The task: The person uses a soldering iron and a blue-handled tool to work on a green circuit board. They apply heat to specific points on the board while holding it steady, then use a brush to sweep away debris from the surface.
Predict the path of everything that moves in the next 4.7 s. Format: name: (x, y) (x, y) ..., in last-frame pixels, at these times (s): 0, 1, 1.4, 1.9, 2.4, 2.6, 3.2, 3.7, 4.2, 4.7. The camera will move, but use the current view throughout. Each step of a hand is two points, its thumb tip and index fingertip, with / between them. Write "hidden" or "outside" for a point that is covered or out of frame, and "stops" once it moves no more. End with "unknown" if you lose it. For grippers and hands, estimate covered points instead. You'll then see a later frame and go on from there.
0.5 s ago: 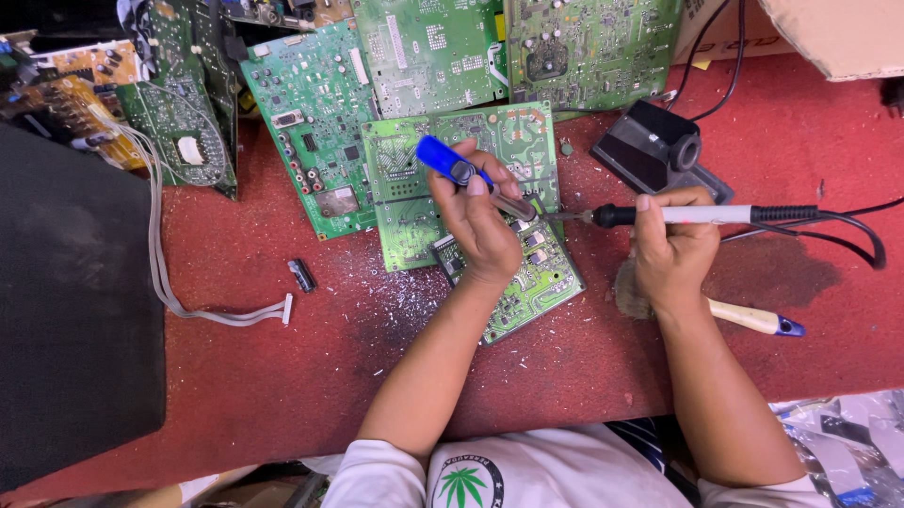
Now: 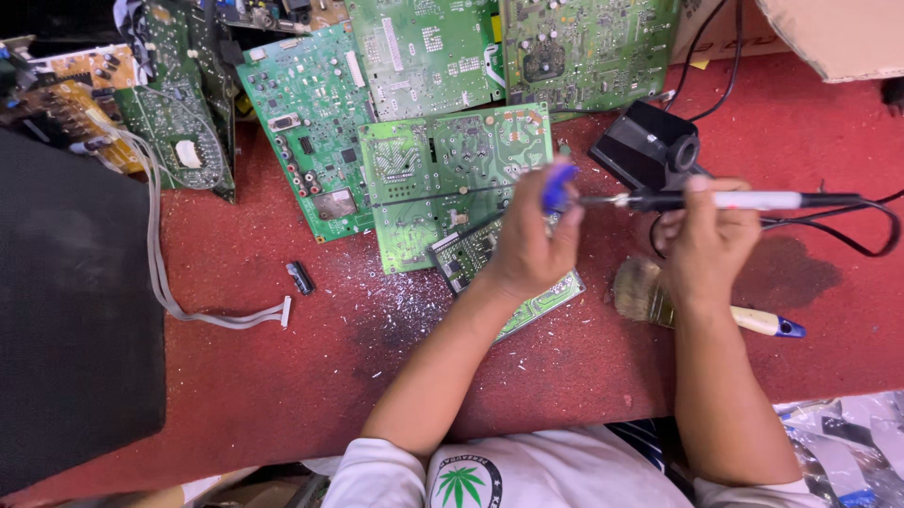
blue and silver desoldering pump: (559, 195) (320, 183) (393, 179) (473, 184) (473, 182) (470, 181) (476, 182) (490, 185) (530, 177) (347, 190)
white and black soldering iron: (718, 200) (685, 205) (683, 203) (681, 205) (677, 233) (677, 234) (677, 231) (680, 210) (702, 209) (692, 208)
left hand: (579, 208)/(568, 162) (296, 172)/(309, 138) (374, 166)/(372, 132) (473, 180)/(476, 148) (472, 180)/(477, 147) (469, 179)/(473, 146) (478, 180)/(481, 147) (498, 190)/(499, 154) (556, 186)/(555, 149) (322, 185)/(361, 157)
right hand: (698, 177)/(701, 193) (668, 186)/(665, 197) (664, 186)/(662, 197) (662, 188)/(659, 198) (647, 204)/(649, 221) (644, 208)/(646, 223) (647, 208)/(649, 219) (656, 196)/(656, 205) (687, 186)/(688, 204) (676, 186)/(675, 203)

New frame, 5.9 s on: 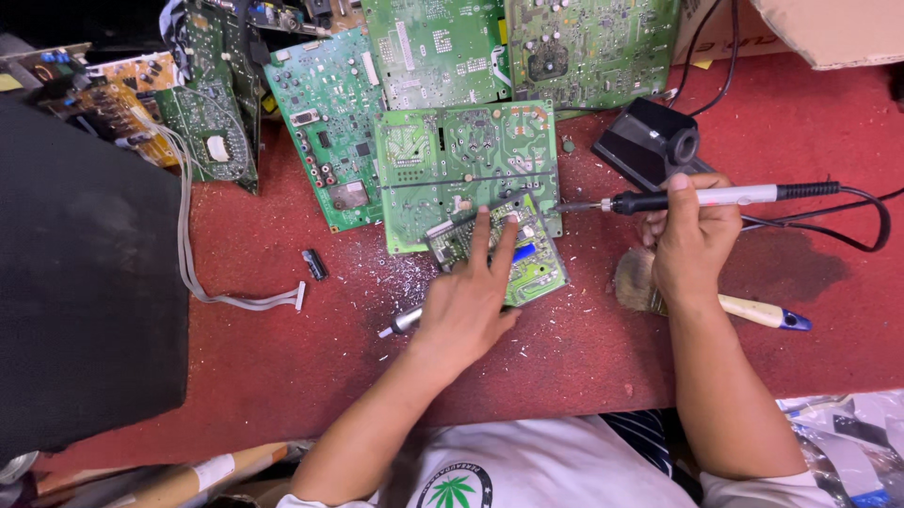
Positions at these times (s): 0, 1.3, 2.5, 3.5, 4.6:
blue and silver desoldering pump: (459, 291) (430, 188) (460, 203) (459, 201) (449, 202)
white and black soldering iron: (698, 198) (671, 206) (657, 209) (656, 210) (667, 201)
small metal-framed green circuit board: (496, 255) (476, 251) stops
left hand: (525, 318)/(513, 220) (446, 190)/(426, 135) (477, 198)/(442, 159) (477, 196)/(444, 159) (463, 193)/(421, 157)
right hand: (680, 176)/(678, 193) (647, 189)/(647, 198) (638, 192)/(637, 200) (618, 197)/(625, 203) (649, 184)/(648, 192)

